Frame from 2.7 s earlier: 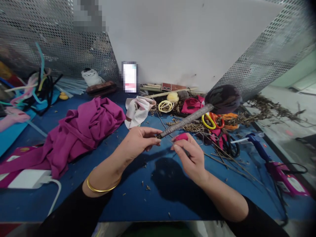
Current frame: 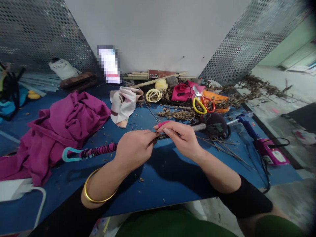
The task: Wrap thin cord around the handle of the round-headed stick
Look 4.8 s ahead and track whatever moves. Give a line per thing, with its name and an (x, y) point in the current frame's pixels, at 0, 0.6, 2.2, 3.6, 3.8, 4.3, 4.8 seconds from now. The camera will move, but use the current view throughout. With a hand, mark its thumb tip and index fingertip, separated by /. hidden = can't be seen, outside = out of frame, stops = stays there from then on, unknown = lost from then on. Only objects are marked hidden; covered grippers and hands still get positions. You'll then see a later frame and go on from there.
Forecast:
round-headed stick with wrapped handle: (156, 137) (160, 136) (147, 128) (154, 133) (155, 134) (156, 132) (153, 131)
thin gray cord: hidden hidden (168, 134) (179, 130) (178, 134) (180, 134) (177, 138)
left hand: (153, 140)/(158, 137) (153, 140)/(163, 135) (144, 136)/(149, 125) (153, 138)/(158, 133) (155, 138)/(161, 134) (155, 136)/(158, 131) (152, 135)/(154, 130)
right hand: (164, 131)/(157, 134) (165, 127)/(159, 130) (189, 109)/(190, 107) (163, 152)/(164, 161) (165, 149)/(169, 160) (162, 151)/(168, 162) (152, 161)/(152, 167)

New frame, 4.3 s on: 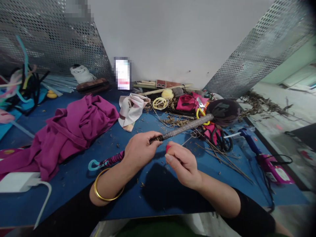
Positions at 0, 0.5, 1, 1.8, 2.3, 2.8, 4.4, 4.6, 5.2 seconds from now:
round-headed stick with wrapped handle: (161, 138) (159, 136) (159, 137) (162, 144) (163, 145) (167, 145) (147, 131) (150, 130) (159, 135)
thin gray cord: (186, 142) (182, 145) (180, 143) hidden hidden hidden (176, 125) (170, 143) (189, 137)
left hand: (160, 142)/(163, 137) (158, 141)/(160, 136) (158, 142)/(160, 136) (162, 146)/(160, 149) (160, 148)/(163, 144) (162, 147)/(168, 143) (144, 135)/(149, 128) (149, 135)/(151, 128) (159, 140)/(160, 135)
right hand: (168, 156)/(173, 167) (157, 165)/(157, 171) (157, 166)/(156, 169) (174, 144)/(173, 152) (173, 135)/(172, 143) (173, 134)/(171, 142) (208, 117)/(209, 120) (200, 116)/(198, 115) (171, 149)/(167, 157)

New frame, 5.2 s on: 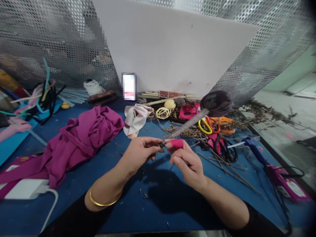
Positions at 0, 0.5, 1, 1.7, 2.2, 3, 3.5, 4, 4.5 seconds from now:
round-headed stick with wrapped handle: (163, 144) (165, 145) (168, 149) (168, 155) (170, 159) (173, 158) (158, 143) (161, 149) (162, 145)
thin gray cord: (192, 146) (189, 150) (194, 148) hidden hidden hidden (185, 136) (173, 136) (182, 145)
left hand: (163, 149)/(164, 143) (165, 150)/(165, 144) (166, 154)/(168, 150) (167, 161)/(172, 158) (167, 162)/(171, 159) (170, 161)/(174, 159) (155, 146)/(158, 141) (159, 153)/(161, 148) (162, 149)/(162, 144)
right hand: (175, 158)/(171, 166) (166, 169)/(170, 177) (175, 161)/(175, 171) (177, 146)/(172, 152) (175, 144)/(170, 149) (174, 144)/(171, 150) (210, 131)/(210, 136) (222, 119)/(217, 119) (166, 157)/(164, 156)

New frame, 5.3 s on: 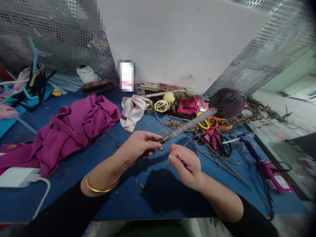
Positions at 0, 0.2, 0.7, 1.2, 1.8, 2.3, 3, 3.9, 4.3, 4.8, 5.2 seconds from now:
round-headed stick with wrapped handle: (162, 141) (163, 141) (163, 148) (164, 152) (170, 151) (171, 150) (147, 132) (159, 136) (163, 140) (164, 143) (163, 148)
thin gray cord: (187, 143) (189, 144) (168, 146) hidden hidden hidden (189, 122) (188, 139) (186, 144) (188, 145) (169, 146)
left hand: (162, 146)/(164, 140) (163, 147)/(164, 141) (164, 154)/(167, 154) (164, 156)/(169, 155) (165, 154)/(170, 148) (164, 152)/(171, 151) (144, 135)/(148, 130) (158, 144)/(159, 137) (162, 146)/(164, 140) (163, 147)/(165, 143) (162, 151)/(167, 148)
right hand: (172, 158)/(172, 168) (173, 160)/(173, 170) (176, 147)/(169, 151) (172, 145)/(164, 147) (172, 137)/(167, 141) (175, 137)/(171, 143) (232, 115)/(228, 119) (166, 152)/(163, 154) (167, 159)/(167, 169) (165, 164)/(165, 172) (177, 144)/(170, 148)

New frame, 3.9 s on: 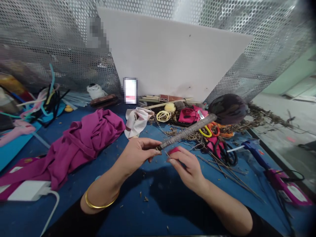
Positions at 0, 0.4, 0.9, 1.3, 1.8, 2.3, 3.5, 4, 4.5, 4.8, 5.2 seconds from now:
round-headed stick with wrapped handle: (162, 146) (166, 150) (168, 152) (167, 157) (172, 159) (175, 158) (154, 143) (159, 147) (163, 146) (166, 150) (167, 151)
thin gray cord: (190, 149) (188, 153) (191, 154) (172, 156) hidden hidden (182, 130) (188, 128) (187, 146) (188, 150) (188, 151)
left hand: (162, 154)/(163, 147) (166, 156)/(167, 150) (167, 156)/(169, 152) (166, 160)/(171, 157) (168, 163)/(171, 161) (169, 163)/(174, 159) (150, 145)/(154, 141) (159, 152)/(160, 146) (164, 153)/(165, 147) (166, 155)/(168, 150) (166, 155)/(169, 150)
right hand: (170, 162)/(167, 164) (171, 169)/(172, 179) (170, 174)/(170, 182) (180, 153)/(174, 158) (176, 146)/(170, 146) (177, 144)/(172, 147) (236, 123)/(234, 128) (210, 129)/(207, 130) (174, 159)/(172, 164) (176, 159)/(175, 172) (171, 171)/(173, 181)

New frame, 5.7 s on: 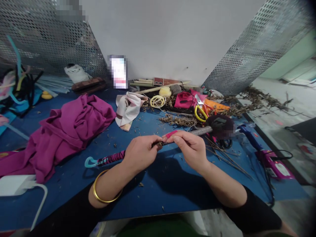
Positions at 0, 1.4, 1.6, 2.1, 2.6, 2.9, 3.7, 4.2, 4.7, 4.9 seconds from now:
round-headed stick with wrapped handle: (160, 143) (159, 137) (152, 129) (150, 131) (154, 136) (155, 136) (160, 138) (162, 142) (164, 144) (164, 144)
thin gray cord: (164, 140) (177, 127) (183, 124) (181, 116) (167, 142) (180, 139) (186, 145) (168, 146) (175, 152) (175, 152)
left hand: (159, 146)/(164, 143) (156, 140)/(161, 136) (150, 132)/(153, 127) (146, 133)/(149, 128) (152, 141)/(156, 134) (153, 140)/(157, 134) (158, 141)/(161, 137) (160, 145)/(164, 141) stops
right hand: (174, 138)/(168, 143) (192, 124)/(189, 129) (208, 119)/(204, 124) (225, 104)/(225, 111) (181, 126)/(179, 121) (157, 151)/(155, 147) (164, 165)/(171, 174) (174, 145)/(169, 150) (174, 139)/(168, 143) (175, 137)/(169, 141)

